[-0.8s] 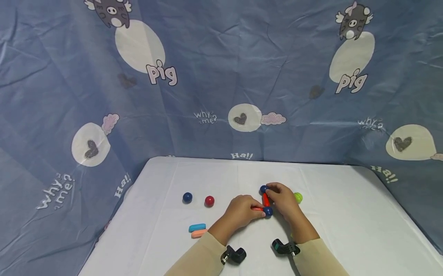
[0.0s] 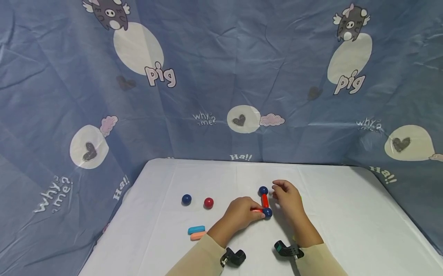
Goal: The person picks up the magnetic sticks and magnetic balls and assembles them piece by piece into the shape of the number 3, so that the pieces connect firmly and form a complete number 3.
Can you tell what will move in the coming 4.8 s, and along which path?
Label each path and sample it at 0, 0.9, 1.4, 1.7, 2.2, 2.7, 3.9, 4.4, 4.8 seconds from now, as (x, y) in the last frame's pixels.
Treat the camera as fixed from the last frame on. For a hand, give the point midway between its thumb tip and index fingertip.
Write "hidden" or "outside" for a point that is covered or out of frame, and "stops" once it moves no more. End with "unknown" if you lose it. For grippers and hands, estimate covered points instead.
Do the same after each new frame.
lime green magnetic stick: hidden (301, 243) (301, 243) (301, 243) (299, 239) (300, 239) (289, 216) (278, 195) (267, 177)
right hand: (269, 183) (283, 180) (280, 202) (283, 228) (290, 240) (291, 241) (283, 218) (272, 197) (264, 180)

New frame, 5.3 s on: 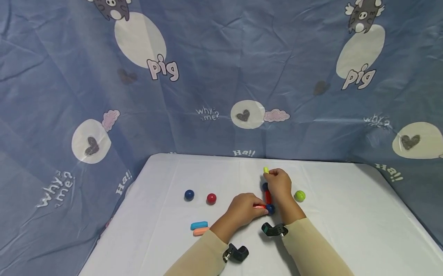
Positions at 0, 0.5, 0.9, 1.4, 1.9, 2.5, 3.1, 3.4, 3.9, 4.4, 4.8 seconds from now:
lime green magnetic ball: (300, 196) (300, 196) (300, 196) (300, 196) (300, 195) (301, 194) (299, 193) (291, 186) (279, 169) (274, 166) (270, 166)
right hand: (262, 174) (262, 176) (263, 177) (269, 175) (291, 180) (290, 192) (293, 193) (285, 184) (274, 168) (271, 165) (266, 164)

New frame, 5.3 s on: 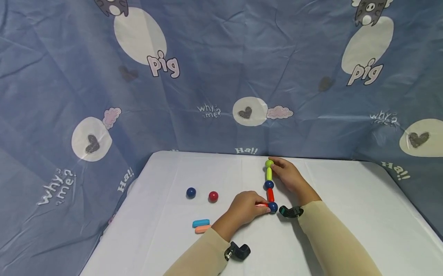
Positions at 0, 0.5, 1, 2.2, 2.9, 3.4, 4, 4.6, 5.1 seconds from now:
light blue magnetic stick: (201, 223) (201, 223) (201, 223) (201, 223) (201, 222) (202, 222) (204, 211) (231, 186) (237, 176)
left hand: (265, 208) (265, 208) (264, 206) (190, 228) (193, 227) (194, 226) (197, 213) (222, 188) (230, 176)

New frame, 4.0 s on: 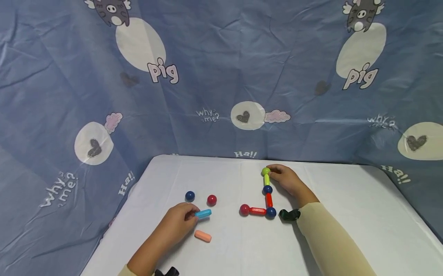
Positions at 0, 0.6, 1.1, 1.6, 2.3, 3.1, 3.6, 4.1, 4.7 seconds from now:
light blue magnetic stick: (203, 214) (229, 190) (236, 179) (242, 173) (252, 175) (255, 173) stops
left hand: (195, 217) (220, 191) (228, 180) (234, 174) (244, 175) (245, 169) (245, 169) (239, 170) (231, 189)

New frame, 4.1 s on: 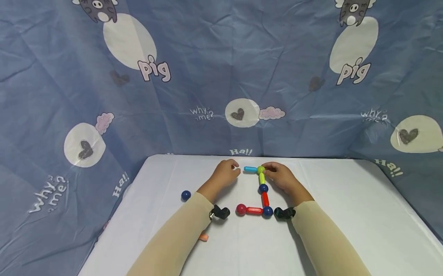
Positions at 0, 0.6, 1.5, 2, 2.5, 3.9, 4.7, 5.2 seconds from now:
dark blue magnetic ball: (186, 195) (186, 195) (186, 195) (186, 195) (185, 194) (208, 176) (232, 166) (240, 167)
left hand: (235, 168) (227, 188) (183, 187) (181, 194) (182, 194) (203, 175) (228, 166) (236, 166)

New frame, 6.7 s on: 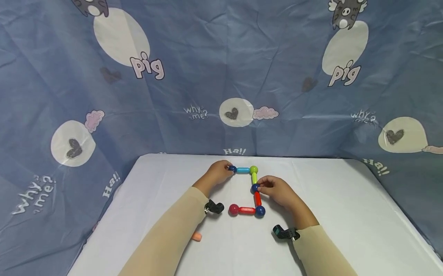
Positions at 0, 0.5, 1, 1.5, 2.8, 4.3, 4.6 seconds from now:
peach magnetic stick: (197, 236) (197, 236) (197, 236) (193, 235) (205, 208) (237, 187) (239, 188)
left hand: (229, 169) (214, 171) (191, 218) (189, 228) (198, 210) (232, 189) (234, 189)

